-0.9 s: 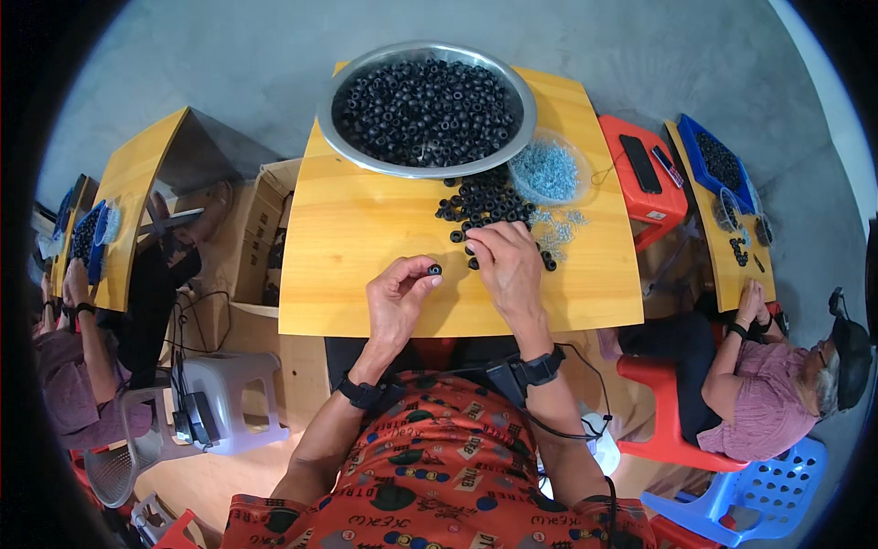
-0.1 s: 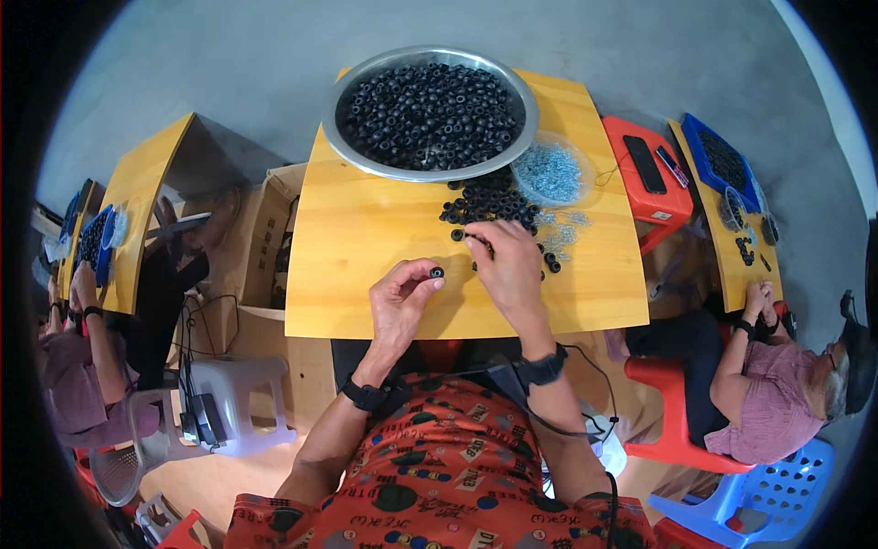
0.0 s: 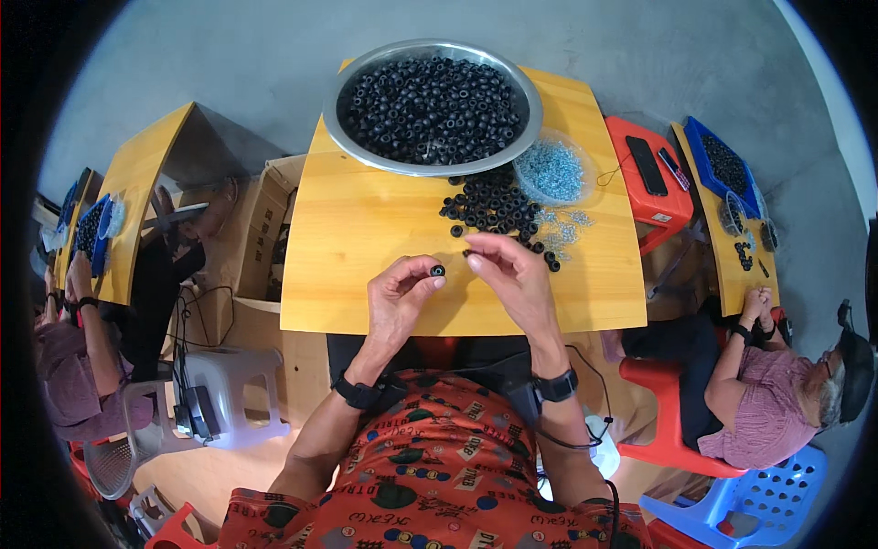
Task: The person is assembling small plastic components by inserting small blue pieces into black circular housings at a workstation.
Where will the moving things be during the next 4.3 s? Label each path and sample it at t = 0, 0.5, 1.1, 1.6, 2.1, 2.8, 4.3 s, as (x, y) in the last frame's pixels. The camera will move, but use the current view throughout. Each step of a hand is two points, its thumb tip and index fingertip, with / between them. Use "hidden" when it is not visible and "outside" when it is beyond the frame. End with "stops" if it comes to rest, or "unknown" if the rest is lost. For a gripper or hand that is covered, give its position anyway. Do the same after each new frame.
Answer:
black circular housing with blue insert: (438, 270) (455, 277) (459, 282) (462, 285) (458, 284) (458, 283) (463, 302)
small black plastic cap: (466, 254) (476, 275) (468, 284) hidden hidden hidden hidden
left hand: (437, 282)/(434, 267) (453, 289)/(453, 276) (460, 296)/(459, 283) (460, 300)/(463, 286) (458, 301)/(460, 280) (448, 290)/(460, 272) (462, 310)/(472, 293)
right hand: (473, 261)/(466, 242) (481, 282)/(478, 274) (471, 279)/(472, 285) (469, 279)/(472, 287) (466, 275)/(469, 287) (470, 273)/(469, 290) (477, 294)/(464, 280)

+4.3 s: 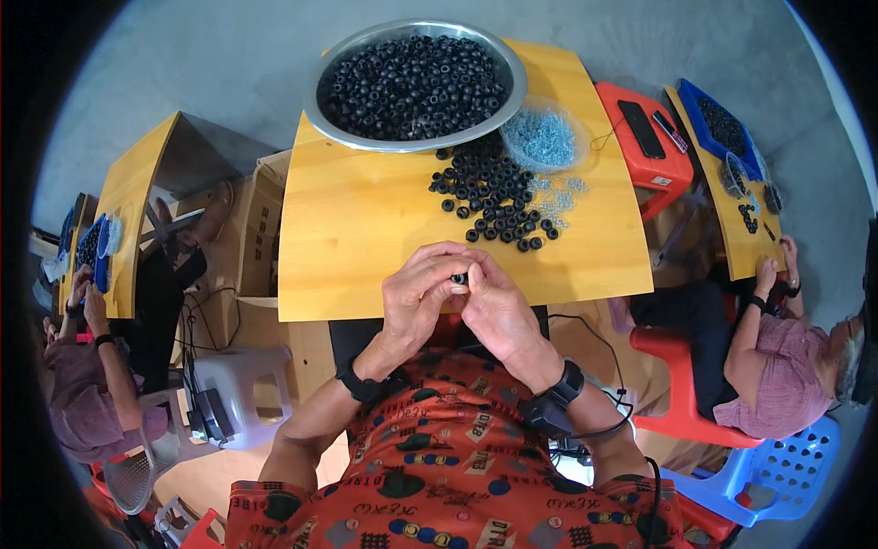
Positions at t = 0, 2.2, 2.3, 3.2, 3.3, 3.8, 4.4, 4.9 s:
black circular housing with blue insert: (458, 279) (409, 259) (406, 261) (266, 233) hidden hidden hidden hidden
left hand: (459, 287)/(467, 269) (413, 275)/(410, 255) (408, 274)/(406, 255) (258, 242)/(267, 235) (239, 246)/(248, 241) (222, 249)/(212, 248) (437, 231)/(439, 205) (426, 206)/(428, 193)
right hand: (473, 270)/(458, 257) (452, 282)/(444, 276) (450, 280)/(447, 280) (451, 267)/(450, 284) (450, 268)/(448, 284) (448, 268)/(447, 283) (531, 262)/(517, 280) (600, 239)/(577, 256)

